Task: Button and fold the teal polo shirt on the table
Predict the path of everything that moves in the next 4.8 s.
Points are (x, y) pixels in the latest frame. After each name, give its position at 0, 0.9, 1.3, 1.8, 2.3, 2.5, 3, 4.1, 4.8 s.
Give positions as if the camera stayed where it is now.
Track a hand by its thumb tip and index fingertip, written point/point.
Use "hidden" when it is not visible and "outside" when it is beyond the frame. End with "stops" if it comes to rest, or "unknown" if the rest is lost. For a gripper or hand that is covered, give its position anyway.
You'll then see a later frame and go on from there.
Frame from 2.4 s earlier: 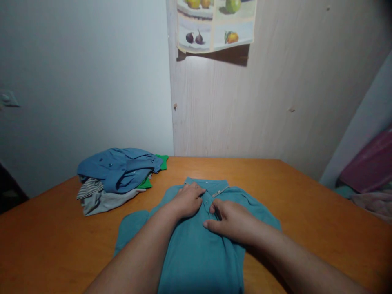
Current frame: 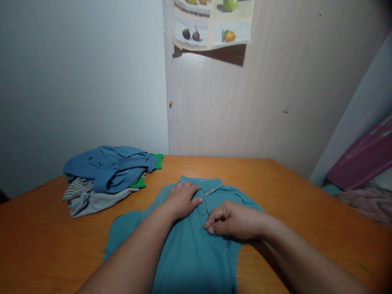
teal polo shirt: (197, 243) (196, 236) (196, 231) (193, 229) (188, 234) (186, 234) (193, 257) (211, 264) (201, 238)
left hand: (201, 200)/(199, 191) (208, 215)/(202, 194) (206, 213)/(200, 192) (182, 179)/(182, 178) (170, 191)/(164, 190) (167, 185)/(164, 185) (193, 181)/(192, 185) (202, 206)/(202, 191) (140, 147)/(138, 150)
right hand: (212, 234)/(206, 236) (239, 183)/(241, 188) (240, 187)/(243, 188) (238, 186)/(242, 190) (239, 187)/(239, 190) (239, 185)/(238, 186) (198, 188)/(192, 191) outside/(232, 38) (254, 137)/(257, 144)

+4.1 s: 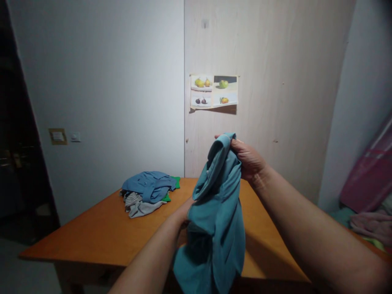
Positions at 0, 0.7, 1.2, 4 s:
teal polo shirt: (216, 225) (212, 226) (214, 243) (212, 201)
left hand: (212, 206)/(211, 199) (182, 173)/(179, 175) (179, 180)/(174, 187) (199, 221)/(189, 220)
right hand: (224, 137)/(218, 139) (243, 166)/(246, 170) (233, 200)/(238, 207) (232, 215)/(238, 218)

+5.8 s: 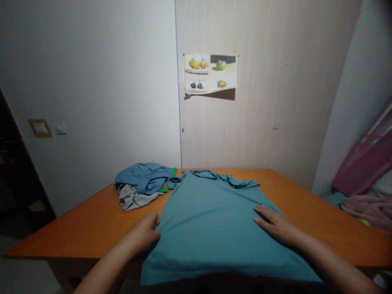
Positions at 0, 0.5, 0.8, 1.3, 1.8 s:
teal polo shirt: (213, 223) (216, 218) (216, 213) (213, 207) (212, 207)
left hand: (156, 232)/(158, 227) (184, 203)/(182, 205) (184, 206)/(184, 208) stops
right hand: (255, 220)/(254, 209) (251, 208)/(249, 205) (243, 195)/(242, 186) (236, 176)/(236, 177) (232, 182)/(231, 182)

